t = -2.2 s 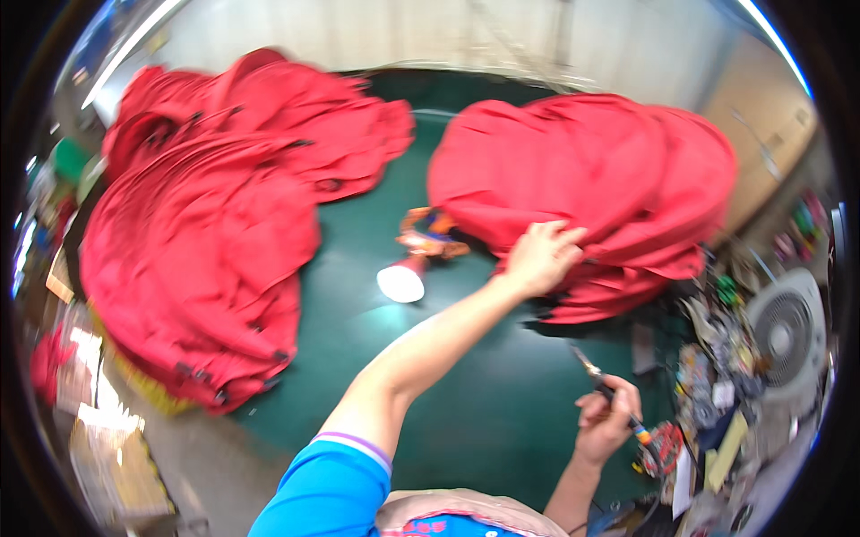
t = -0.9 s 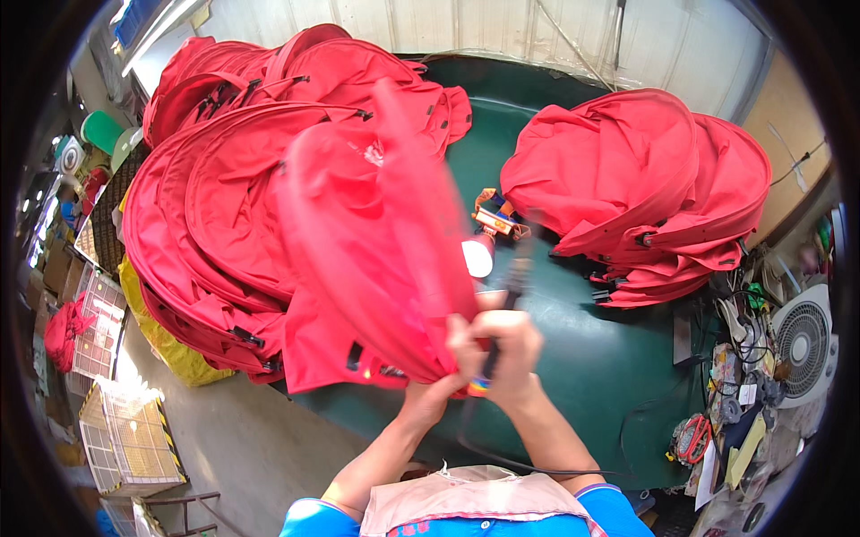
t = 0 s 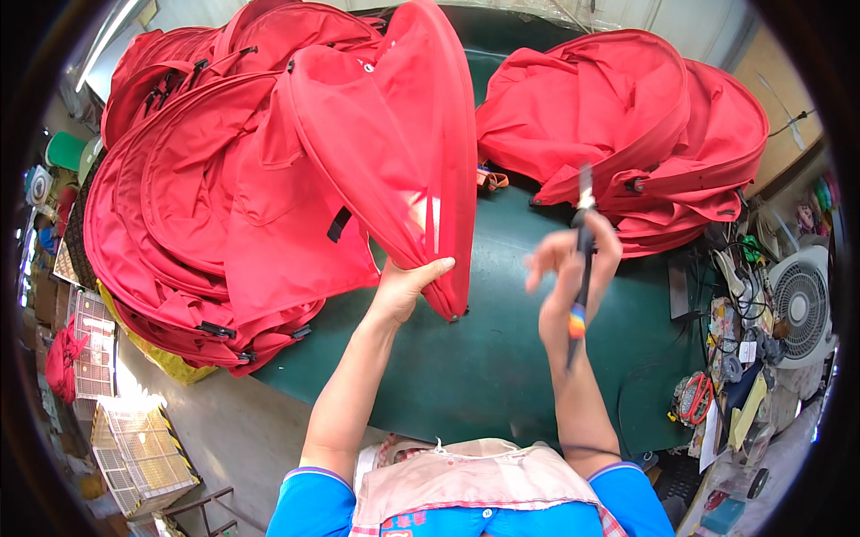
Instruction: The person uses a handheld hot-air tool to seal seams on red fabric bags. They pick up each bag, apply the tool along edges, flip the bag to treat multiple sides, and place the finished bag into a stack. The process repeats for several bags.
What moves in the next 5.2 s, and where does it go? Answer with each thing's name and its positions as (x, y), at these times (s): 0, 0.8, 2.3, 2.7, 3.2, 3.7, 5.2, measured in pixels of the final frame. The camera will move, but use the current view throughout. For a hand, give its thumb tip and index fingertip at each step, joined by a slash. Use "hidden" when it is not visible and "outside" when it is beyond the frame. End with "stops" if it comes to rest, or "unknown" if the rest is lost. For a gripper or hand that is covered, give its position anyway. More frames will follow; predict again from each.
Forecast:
black corded soldering iron: (585, 255) (517, 309) (516, 286) (543, 338) (516, 321) (434, 73) (539, 301)
red fabric canopy: (376, 161) (377, 167) (420, 179) (435, 188) (425, 191) (401, 265) (420, 159)
left hand: (452, 261)/(434, 227) (454, 263)/(436, 228) (422, 279)/(401, 241) (448, 255)/(427, 216) (459, 263)/(442, 233) (403, 449)/(412, 373) (440, 257)/(420, 219)
right hand: (563, 257)/(567, 211) (501, 286)/(483, 281) (485, 276)/(506, 269) (525, 338)/(523, 313) (494, 304)/(479, 308) (431, 111)/(413, 69) (508, 299)/(510, 271)

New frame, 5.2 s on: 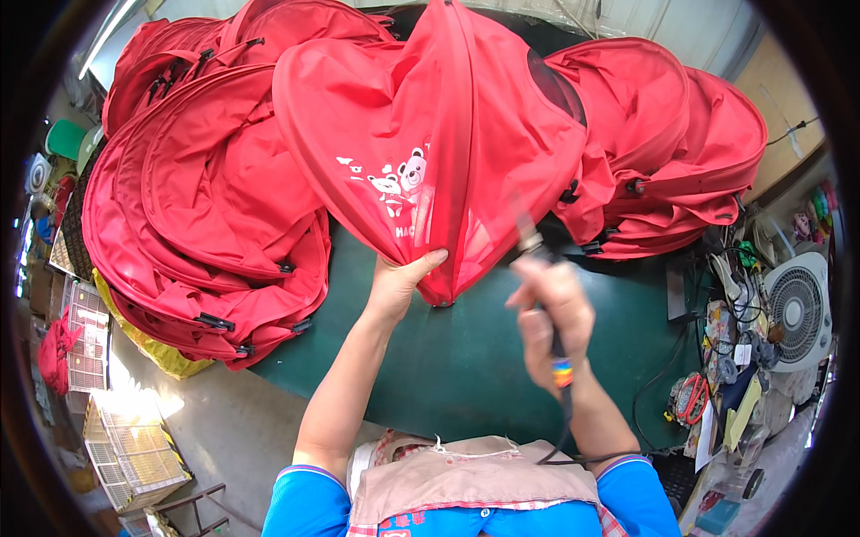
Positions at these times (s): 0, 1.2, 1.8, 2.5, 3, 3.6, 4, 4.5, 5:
black corded soldering iron: (546, 295) (586, 264) (491, 336) (653, 327) (669, 332) (588, 272) (518, 244) (595, 192) (604, 220)
red fabric canopy: (430, 154) (448, 158) (477, 146) (580, 111) (633, 120) (650, 118) stops
red fabric canopy: (208, 201) (208, 201) (208, 201) (208, 201) (208, 201) (234, 183) (400, 148) (407, 109) (409, 138)
left hand: (444, 252)/(424, 215) (415, 245)/(409, 230) (459, 247)/(456, 242) (547, 143)/(535, 126) (659, 185)/(646, 177) (251, 230)/(219, 233) (468, 307)/(420, 278) (371, 213)/(361, 195) (459, 246)/(445, 212)
right hand: (515, 293)/(518, 266) (543, 262)/(552, 237) (471, 312)/(458, 298) (662, 322)/(643, 305) (682, 332)/(664, 316) (588, 276)/(572, 250) (448, 238)/(488, 242) (554, 167)/(587, 188) (585, 217)/(581, 195)

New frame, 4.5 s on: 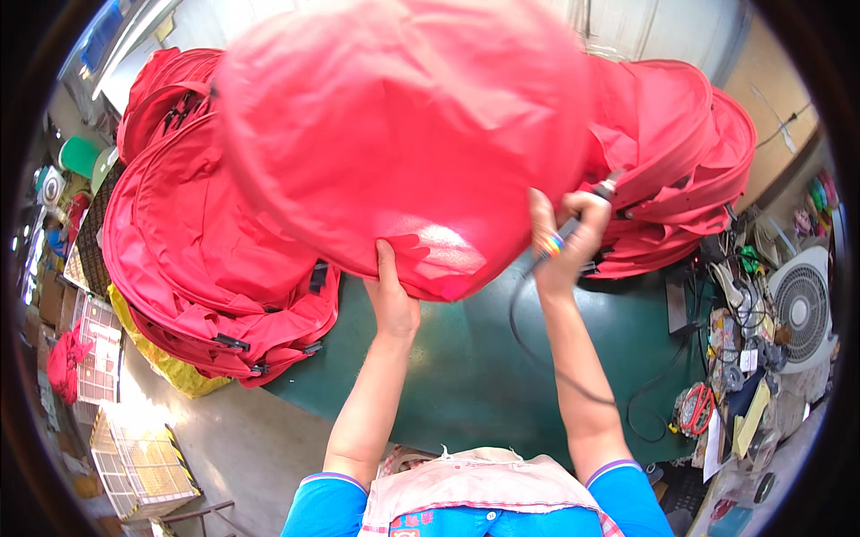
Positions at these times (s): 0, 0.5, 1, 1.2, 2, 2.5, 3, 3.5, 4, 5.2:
black corded soldering iron: (580, 215) (589, 241) (501, 326) (535, 299) (502, 309) (517, 362) (503, 298) (506, 292) (494, 351) outside
red fabric canopy: (403, 148) (409, 172) (402, 176) (404, 178) (424, 197) (442, 199) (434, 194) (431, 200) (437, 196) (388, 164)
left hand: (376, 243)/(367, 225) (458, 272)/(446, 240) (456, 272)/(443, 243) (460, 282)/(445, 250) (409, 294)/(399, 267) (452, 273)/(434, 238) (406, 270)/(406, 249) (440, 280)/(428, 256) (452, 262)/(444, 248) (486, 285)/(473, 235)
right hand: (540, 194)/(572, 211) (568, 239)/(567, 219) (482, 310)/(472, 299) (518, 273)/(501, 299) (475, 294)/(503, 283) (500, 358)/(495, 337) (476, 299)/(487, 298) (470, 303)/(488, 295) (481, 343)/(471, 330) outside

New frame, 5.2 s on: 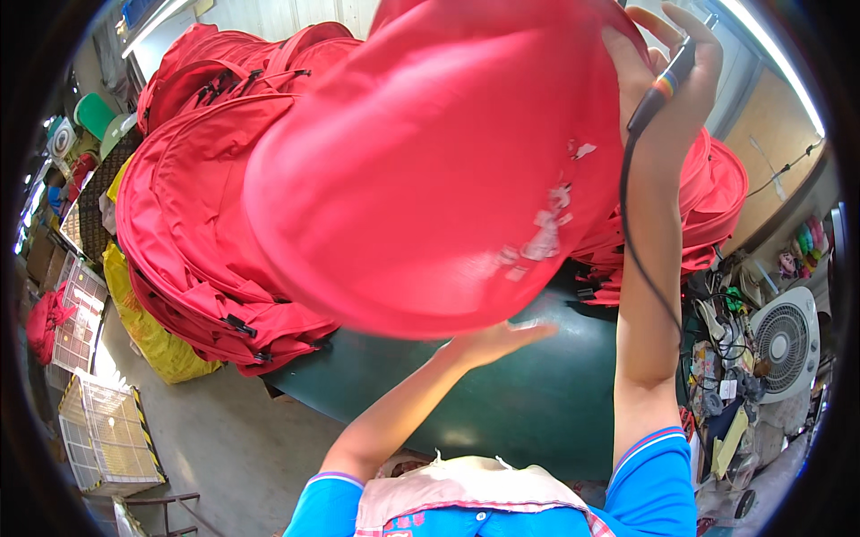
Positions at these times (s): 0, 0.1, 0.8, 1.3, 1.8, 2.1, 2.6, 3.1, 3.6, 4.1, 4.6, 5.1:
black corded soldering iron: (679, 64) (649, 90) (596, 231) (524, 353) (567, 272) (574, 259) (511, 361) (584, 328) (647, 365) (658, 377) (605, 327) (480, 288)
red fabric canopy: (437, 175) (437, 147) (474, 199) (474, 206) (470, 207) (474, 200) (496, 197) (496, 206) (569, 154) (641, 179) (641, 187) (641, 187)
red fabric canopy: (195, 228) (195, 228) (195, 228) (195, 228) (195, 228) (195, 228) (195, 228) (195, 228) (195, 228) (195, 228) (249, 209) (294, 166)
left hand: (502, 296)/(492, 251) (475, 263)/(466, 224) (476, 289)/(462, 257) (483, 290)/(474, 267) (491, 294)/(481, 275) (441, 286)/(439, 272) (473, 262)/(471, 255) (473, 275)/(464, 271) (555, 205)/(543, 207) (671, 238)/(663, 230) (236, 269)/(204, 285) (346, 282)/(310, 267)
right hand: (609, 49)/(648, 28) (590, 80)/(624, 49) (562, 233)/(580, 222) (507, 346)/(504, 331) (534, 271)/(534, 273) (548, 258)/(560, 253) (497, 355)/(494, 338) (588, 315)/(560, 315) (662, 359)/(640, 349) (670, 371)/(651, 362) (627, 326)/(602, 319) (451, 289)/(458, 268)

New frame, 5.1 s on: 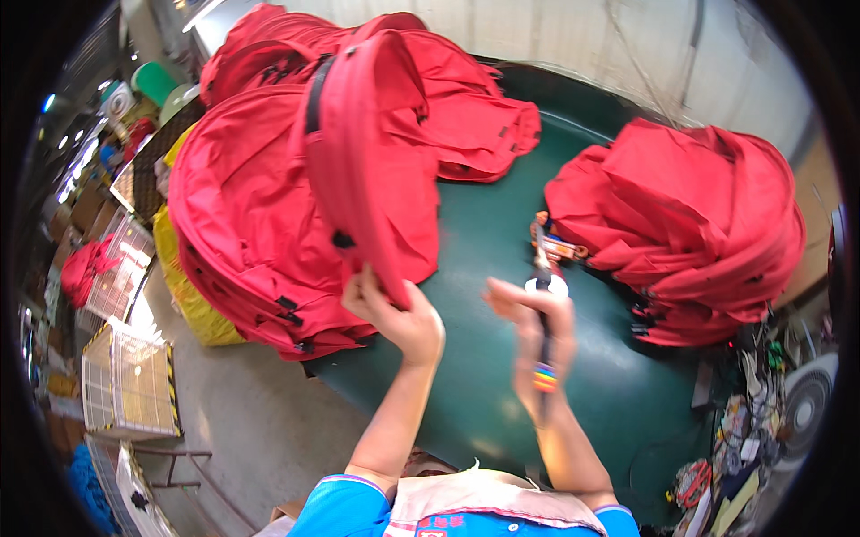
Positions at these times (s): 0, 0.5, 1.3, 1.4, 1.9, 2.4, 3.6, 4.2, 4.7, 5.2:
black corded soldering iron: (544, 315) (576, 324) (634, 267) (620, 258) (642, 278) (591, 396) (634, 392) (558, 404) (673, 204) (760, 156)
red fabric canopy: (370, 168) (496, 219) (514, 215) (510, 213) (514, 223) (519, 222) (534, 242) (546, 245) (543, 278) (499, 224)
left hand: (405, 284)/(370, 263) (489, 383)/(472, 358) (537, 309)/(537, 285) (552, 331)/(550, 301) (558, 326)/(552, 296) (559, 319)/(553, 297) (530, 326)/(516, 292) (552, 320)/(540, 296) (530, 391)/(524, 346) (458, 302)/(452, 268)
right hand: (515, 312)/(525, 291) (516, 315)/(557, 324) (598, 252)/(624, 263) (582, 251)/(610, 256) (601, 266)/(628, 271) (582, 390)/(581, 374) (628, 376)/(638, 368) (550, 394)/(544, 378) (642, 211)/(649, 190) (711, 116)/(739, 115)

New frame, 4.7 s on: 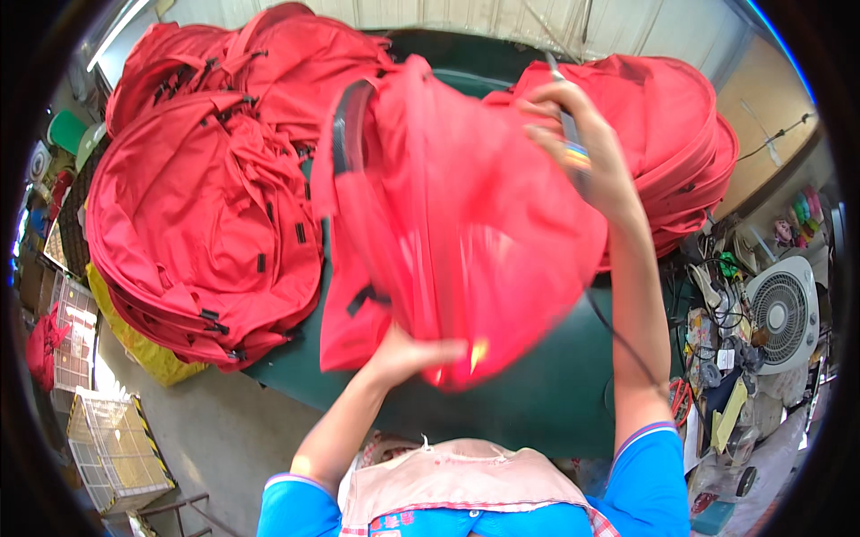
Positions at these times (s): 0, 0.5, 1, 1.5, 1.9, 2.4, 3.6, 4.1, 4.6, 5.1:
black corded soldering iron: (568, 121) (660, 53) (498, 157) (586, 257) (503, 352) (553, 323) (479, 346) (627, 325) (645, 343) (615, 306)
red fabric canopy: (450, 228) (387, 184) (428, 169) (438, 181) (435, 187) (433, 186) (469, 185) (480, 182) (639, 130) (593, 128)
left hand: (461, 346)/(446, 301) (363, 271)/(354, 239) (444, 265)/(439, 237) (448, 281)/(442, 259) (445, 279)/(442, 267) (448, 287)/(447, 272) (440, 260)/(442, 243) (499, 256)/(493, 233) (687, 188)/(675, 189) (317, 234)/(265, 222)
right hand: (534, 134)/(538, 112) (594, 23)/(627, 16) (458, 174)/(479, 151) (552, 256)/(559, 242) (491, 344)/(481, 324) (517, 302)/(500, 303) (465, 319)/(451, 306) (638, 320)/(615, 304) (656, 341)/(637, 325) (637, 306)/(612, 291)

